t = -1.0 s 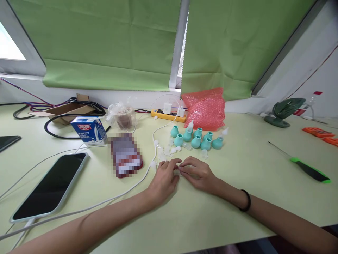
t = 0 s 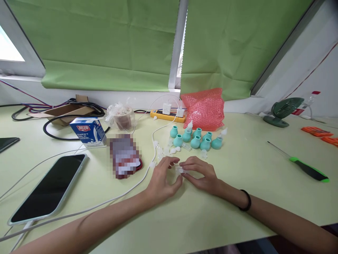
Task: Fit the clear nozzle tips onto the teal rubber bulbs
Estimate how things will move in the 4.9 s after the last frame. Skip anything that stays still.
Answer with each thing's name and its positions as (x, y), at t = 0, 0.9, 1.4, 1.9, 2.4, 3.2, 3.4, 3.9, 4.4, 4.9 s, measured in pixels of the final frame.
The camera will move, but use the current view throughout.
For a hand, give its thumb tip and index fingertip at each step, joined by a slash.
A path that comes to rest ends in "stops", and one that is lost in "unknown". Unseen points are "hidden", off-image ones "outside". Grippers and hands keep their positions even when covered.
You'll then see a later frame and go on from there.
teal rubber bulb: (195, 143) (195, 143) (195, 143) (196, 142) (195, 147) (195, 173) (195, 174) (194, 176) (199, 177) (203, 163)
clear plastic nozzle base: (179, 170) (182, 171) (181, 173) (176, 166) (176, 164) (180, 173) (180, 174) (184, 180) (187, 174) (189, 169)
left hand: (180, 175)/(180, 163) (185, 177)/(188, 168) (186, 178)/(187, 172) (178, 171)/(180, 162) (178, 168)/(178, 161) (188, 178)/(186, 175) (187, 179)/(185, 178) (185, 184)/(189, 179) (188, 192)/(194, 181) (174, 165)/(175, 162)
right hand: (185, 175)/(183, 171) (188, 173)/(186, 173) (187, 178)/(184, 178) (197, 144)/(201, 132) (197, 153)/(202, 147) (192, 172)/(189, 171) (192, 174)/(188, 172) (189, 189)/(186, 179) (191, 192)/(190, 183) (194, 175)/(191, 166)

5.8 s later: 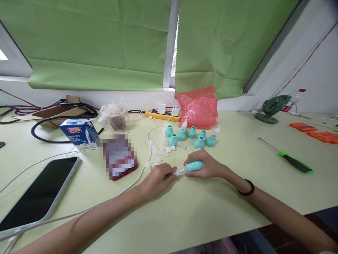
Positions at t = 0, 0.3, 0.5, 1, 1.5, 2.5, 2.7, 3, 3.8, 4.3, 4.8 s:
teal rubber bulb: (194, 167) (195, 168) (195, 165) (193, 162) (193, 164) (189, 169) (190, 168) (190, 168) (202, 152) (220, 142) (212, 145)
clear plastic nozzle base: (182, 171) (183, 172) (183, 170) (181, 166) (180, 165) (177, 166) (178, 164) (179, 161) (189, 149) hidden hidden
translucent white nozzle tip: (175, 173) (177, 175) (177, 172) (175, 166) (174, 165) (171, 165) (171, 162) (173, 160) (182, 147) (212, 127) (214, 137)
left hand: (177, 176)/(179, 176) (178, 177)/(179, 177) (178, 176)/(180, 171) (177, 169)/(178, 165) (173, 163)/(175, 163) (172, 161)/(173, 162) (171, 159)/(175, 159) (170, 158)/(175, 156) (171, 158)/(175, 155) (165, 166)/(165, 160) (163, 167)/(165, 169)
right hand: (188, 176)/(186, 168) (188, 177)/(186, 170) (188, 176)/(186, 168) (183, 171)/(183, 167) (181, 169)/(183, 164) (178, 171)/(179, 165) (179, 169)/(180, 163) (184, 165)/(181, 160) (194, 155)/(194, 150) (213, 135)/(216, 134) (212, 144)/(213, 142)

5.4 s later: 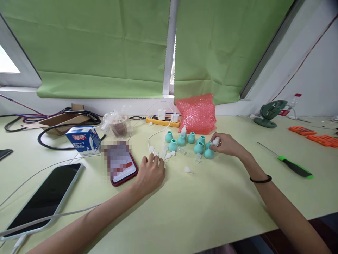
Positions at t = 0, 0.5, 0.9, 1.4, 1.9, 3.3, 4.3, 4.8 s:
left hand: (163, 167)/(161, 163) (167, 170)/(170, 161) (164, 171)/(170, 168) (164, 169)/(172, 163) (166, 170)/(171, 167) (168, 170)/(170, 164) (170, 171)/(170, 163) (170, 172)/(169, 169)
right hand: (211, 147)/(213, 144) (207, 139)/(214, 131) (172, 170)/(165, 161) (172, 167)/(168, 166) (174, 165)/(172, 165) (171, 170)/(167, 166) (172, 172)/(169, 166) (174, 173)/(171, 163)

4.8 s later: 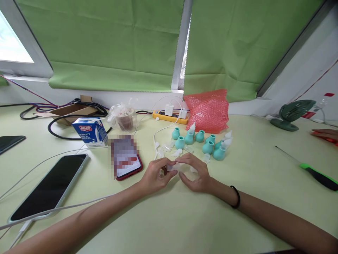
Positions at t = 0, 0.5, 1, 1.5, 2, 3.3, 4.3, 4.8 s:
teal rubber bulb: (180, 143) (180, 143) (182, 144) (186, 144) (184, 167) (193, 179) (193, 184) (196, 180)
clear plastic nozzle base: (173, 167) (174, 167) (174, 168) (174, 164) (168, 161) (180, 175) (178, 183) (184, 176)
left hand: (177, 172)/(175, 168) (178, 175)/(176, 165) (175, 172)/(177, 166) (175, 169)/(177, 161) (172, 164)/(172, 159) (183, 178)/(184, 175) (170, 161)/(172, 154) (166, 173)/(162, 175)
right hand: (181, 172)/(178, 162) (181, 152)/(179, 141) (185, 148)/(184, 147) (191, 145)/(193, 139) (181, 173)/(182, 156) (185, 184)/(184, 169) (182, 190)/(180, 184) (184, 182)/(184, 177)

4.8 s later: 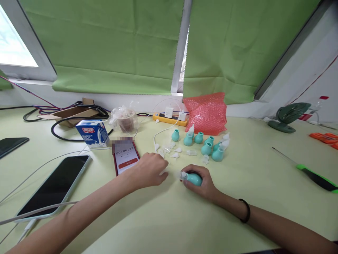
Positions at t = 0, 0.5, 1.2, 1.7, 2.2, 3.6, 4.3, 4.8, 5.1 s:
teal rubber bulb: (194, 179) (195, 177) (196, 179) (194, 179) (194, 187) (193, 137) (190, 150) stops
clear plastic nozzle base: (184, 176) (186, 170) (185, 172) (183, 172) (182, 173) (199, 132) hidden hidden hidden
translucent white nozzle tip: hidden (178, 163) (179, 168) (177, 169) (177, 169) (203, 129) hidden hidden hidden
left hand: (167, 173)/(162, 175) (180, 160)/(181, 163) (179, 165)/(178, 169) (177, 166)/(177, 169) (177, 167)/(180, 169) (176, 178)/(184, 176) (177, 184)/(187, 180) stops
right hand: (184, 181)/(183, 177) (184, 176)/(184, 172) (183, 178)/(183, 174) (181, 179)/(182, 176) (183, 175)/(183, 178) (199, 134)/(202, 128) (191, 141)/(190, 132) (186, 148)/(184, 140) (190, 145)/(187, 136)

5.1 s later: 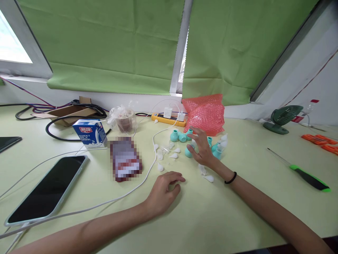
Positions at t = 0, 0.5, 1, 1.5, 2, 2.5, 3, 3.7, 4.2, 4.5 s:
clear plastic nozzle base: (202, 170) (202, 170) (202, 170) (203, 170) (189, 172) (190, 164) (218, 194) (187, 179) (177, 175) (176, 176)
left hand: (177, 187)/(188, 183) (177, 186)/(187, 185) (176, 186)/(187, 186) (176, 186)/(186, 187) (180, 187)/(186, 177) (193, 219)/(196, 187) (192, 216)/(192, 210) (186, 186)/(180, 178) (179, 179)/(176, 174) (177, 181)/(180, 173)
right hand: (189, 146)/(187, 137) (204, 137)/(203, 138) (202, 157)/(201, 158) (205, 164)/(202, 166) (188, 170)/(185, 173) (187, 160)/(184, 161) (214, 195)/(209, 195) (187, 175)/(182, 174) (183, 173)/(179, 170) (184, 177)/(179, 175)

